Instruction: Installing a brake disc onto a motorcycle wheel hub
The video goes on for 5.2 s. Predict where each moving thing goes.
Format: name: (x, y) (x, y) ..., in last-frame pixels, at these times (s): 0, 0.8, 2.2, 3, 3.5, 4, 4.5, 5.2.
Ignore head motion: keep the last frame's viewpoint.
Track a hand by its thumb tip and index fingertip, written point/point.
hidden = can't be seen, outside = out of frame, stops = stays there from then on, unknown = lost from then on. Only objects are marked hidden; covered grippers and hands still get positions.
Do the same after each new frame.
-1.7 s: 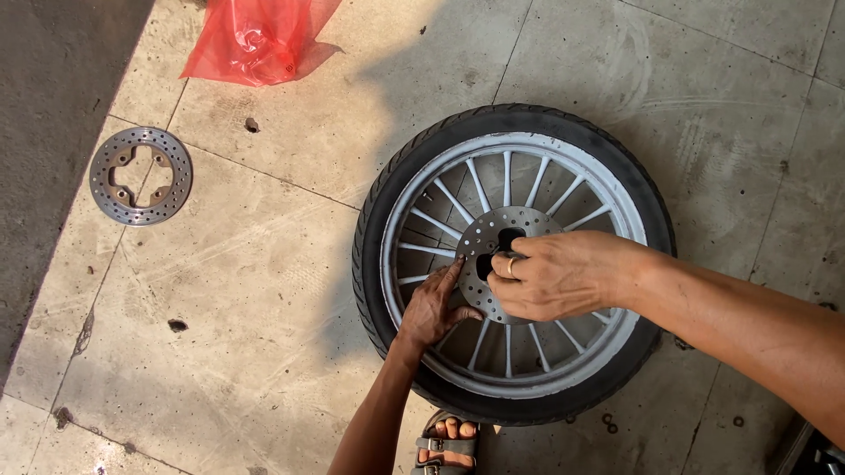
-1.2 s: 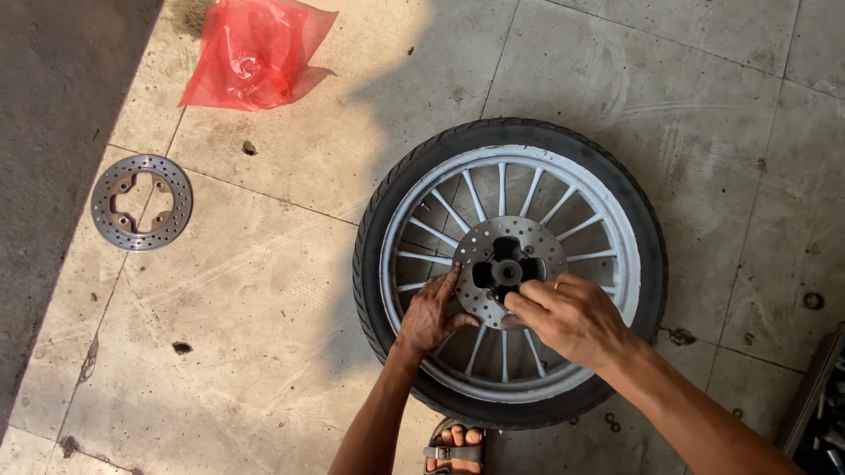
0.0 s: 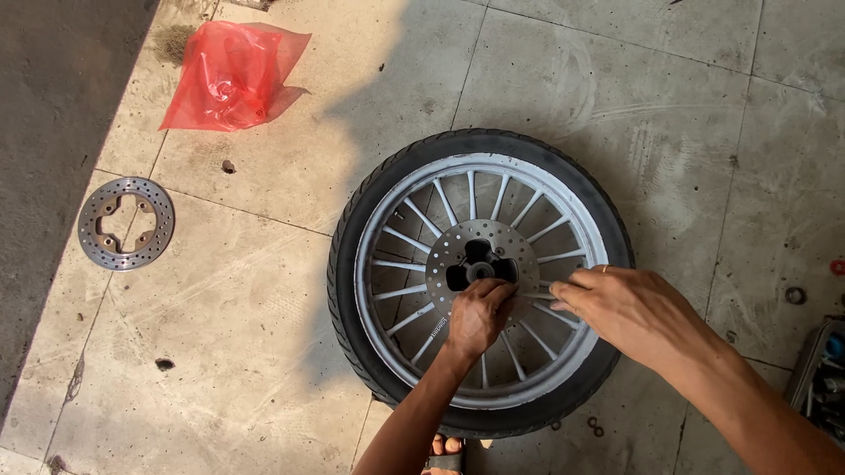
left hand: (510, 299)/(513, 287) (512, 298)/(513, 288) (517, 307)/(517, 290) (506, 295)/(512, 290) (513, 296)/(517, 290) (515, 297)/(514, 290) (513, 296)/(515, 293) (362, 303)/(331, 295)
right hand: (571, 308)/(555, 288) (511, 297)/(520, 289) (509, 296)/(523, 291) (555, 320)/(519, 282) (537, 290)/(541, 276) (571, 278)/(555, 265) (529, 308)/(560, 312) (539, 289)/(536, 279)

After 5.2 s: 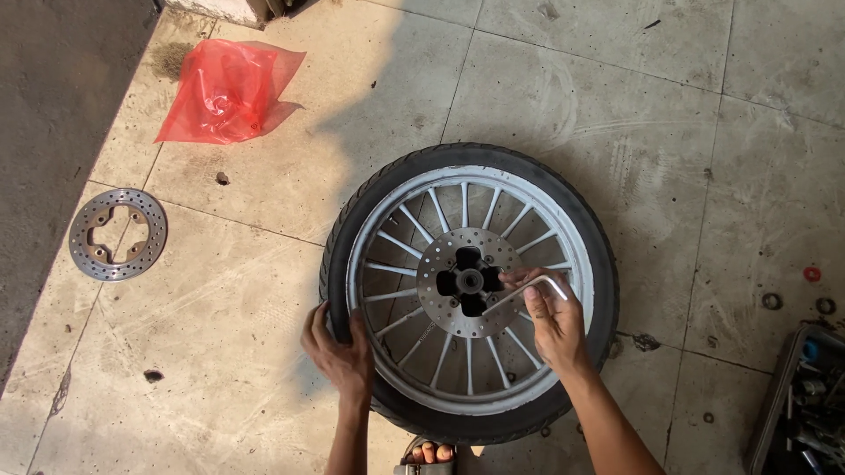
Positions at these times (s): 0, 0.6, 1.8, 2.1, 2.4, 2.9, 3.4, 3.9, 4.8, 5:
silver L-shaped hex key: (520, 290) (518, 311) (522, 294) (529, 305) (525, 306) (526, 310) (512, 326) (494, 330) (489, 312) (482, 310)
left hand: (357, 311)/(326, 304) (346, 345)/(354, 338) (336, 333)/(348, 327) (336, 339)/(349, 336) (336, 344)/(348, 345) (336, 342)/(345, 341) (412, 315)/(385, 294) (440, 320)/(418, 316) (394, 342)/(412, 327) (383, 327)/(403, 315)
right hand: (526, 292)/(524, 282) (526, 318)/(527, 308) (546, 287)/(553, 279) (547, 305)/(559, 300) (537, 306)/(557, 311) (536, 313)/(564, 319) (529, 334)/(548, 351) (506, 346)/(528, 361) (526, 284)/(523, 288) (517, 278)/(506, 278)

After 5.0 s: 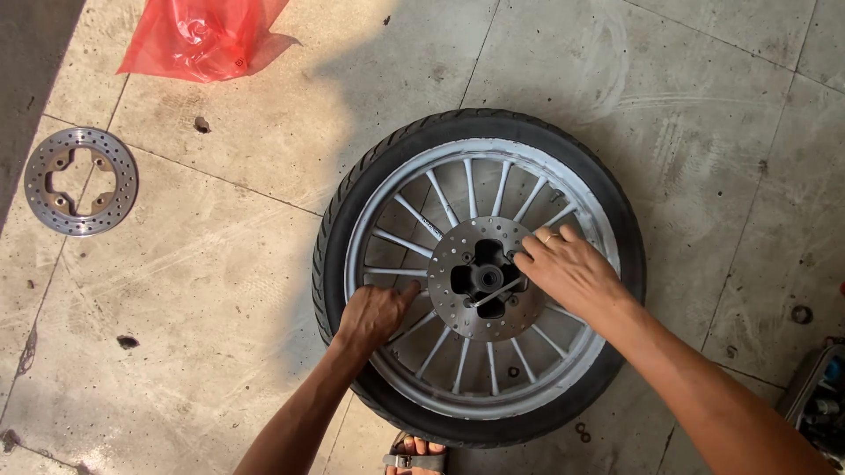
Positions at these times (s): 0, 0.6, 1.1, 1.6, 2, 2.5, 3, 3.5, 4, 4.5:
silver L-shaped hex key: (500, 290) (486, 267) (523, 328) (526, 317) (528, 310) (535, 324) (518, 301) (525, 315) (522, 314) (529, 302)
left hand: (389, 300)/(411, 287) (407, 308)/(415, 284) (422, 330)/(432, 313) (487, 304)/(487, 294) (497, 312)/(498, 319) (503, 316)/(511, 302) (498, 306)/(504, 309) (496, 310)/(501, 311) (491, 308)/(489, 304) (497, 305)/(493, 288)
right hand: (543, 258)/(532, 258) (509, 255)/(495, 244) (547, 305)/(549, 297) (511, 317)/(497, 321) (543, 284)/(525, 266) (499, 323)/(508, 300) (507, 316)/(510, 300) (511, 318)/(507, 306) (500, 327)/(497, 321) (533, 319)/(522, 306)

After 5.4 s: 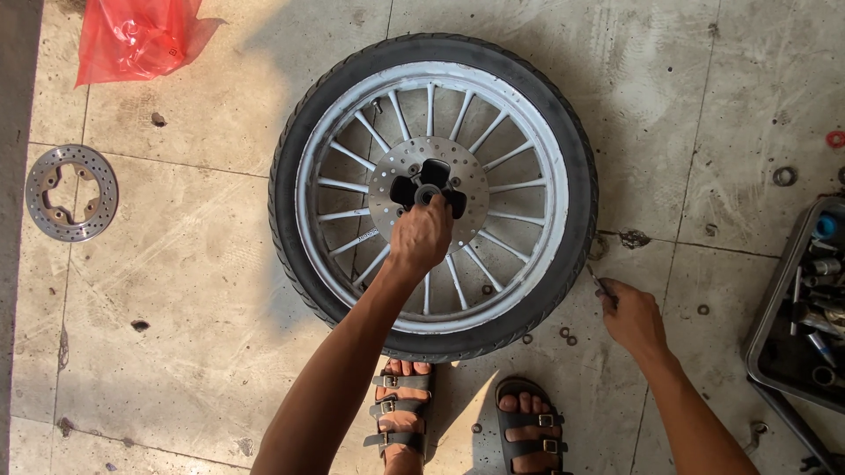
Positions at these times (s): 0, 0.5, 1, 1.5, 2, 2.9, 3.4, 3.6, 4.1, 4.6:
silver L-shaped hex key: (601, 286) (601, 285) (603, 286) (605, 287) (605, 287) (605, 287) (605, 287) (605, 287) (605, 287) (645, 261)
left hand: (451, 214)/(444, 215) (417, 185)/(412, 189) (374, 212)/(371, 227) (346, 207)/(373, 223) (337, 237)/(370, 227) (381, 228)/(384, 231) (393, 206)/(388, 223) (396, 216)/(363, 198) (395, 219)/(396, 204) (398, 207)/(388, 212)
right hand: (603, 297)/(603, 285) (599, 294)/(604, 285) (557, 235)/(561, 229) (473, 222)/(476, 219) (476, 225)/(480, 222) (461, 227)/(469, 221) (459, 230)/(466, 223) (464, 227)/(473, 222) (635, 265)/(646, 255) (637, 275)/(659, 246)

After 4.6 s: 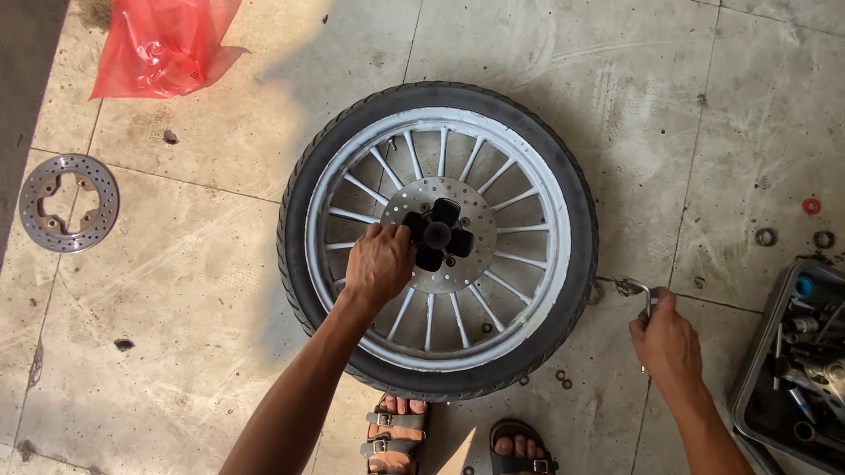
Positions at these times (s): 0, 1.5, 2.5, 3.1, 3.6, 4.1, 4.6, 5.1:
silver L-shaped hex key: (647, 310) hidden (377, 274) (383, 279) (449, 257) (486, 245) (510, 237) (495, 233)
worn brake disc with rusty center: (69, 203) (69, 203) (69, 203) (69, 203) (77, 236) (117, 267) (134, 272) (191, 307)
left hand: (411, 243)/(400, 247) (420, 267)/(418, 245) (326, 268)/(302, 288) (277, 265)/(267, 266) (144, 278)/(134, 255) (188, 283)/(161, 275) (174, 294)/(170, 296) (153, 354)/(166, 347)
right hand: (638, 323)/(659, 296) (432, 260)/(415, 265) (374, 273)/(419, 292) (411, 286)/(444, 294) unknown

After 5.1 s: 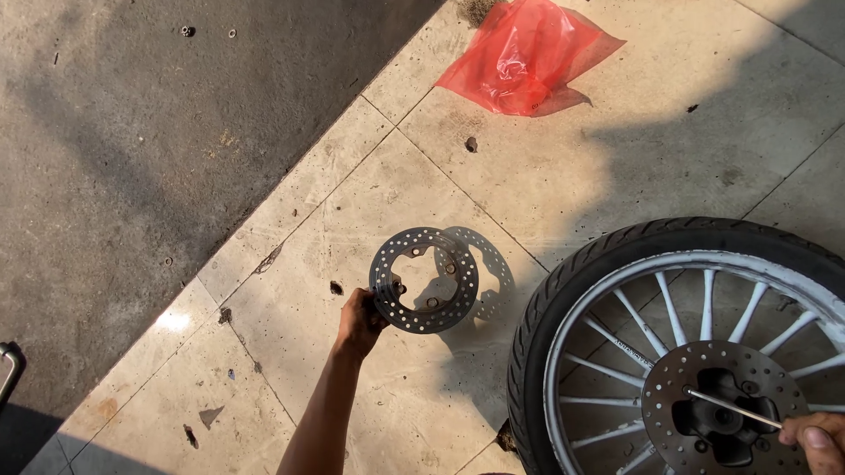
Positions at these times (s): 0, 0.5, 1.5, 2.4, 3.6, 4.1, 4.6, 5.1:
silver L-shaped hex key: (738, 409) (735, 408) (795, 404) (793, 405) (795, 432) (775, 448) (784, 424) (746, 465)
worn brake disc with rusty center: (424, 280) (437, 283) (445, 282) stops
left hand: (367, 292)/(378, 293) (398, 293)/(398, 303) (604, 318)/(563, 277) (717, 416)/(726, 369) (732, 417)/(740, 415) (720, 412)/(732, 408) (700, 405)/(710, 399) (719, 410)/(720, 388)
right hand: (815, 425)/(804, 437) (802, 432)/(783, 419) (796, 421)/(807, 413) (819, 412)/(776, 374) (803, 407)/(776, 392) (758, 422)/(764, 402) (763, 435)/(784, 399) (743, 436)/(748, 422)

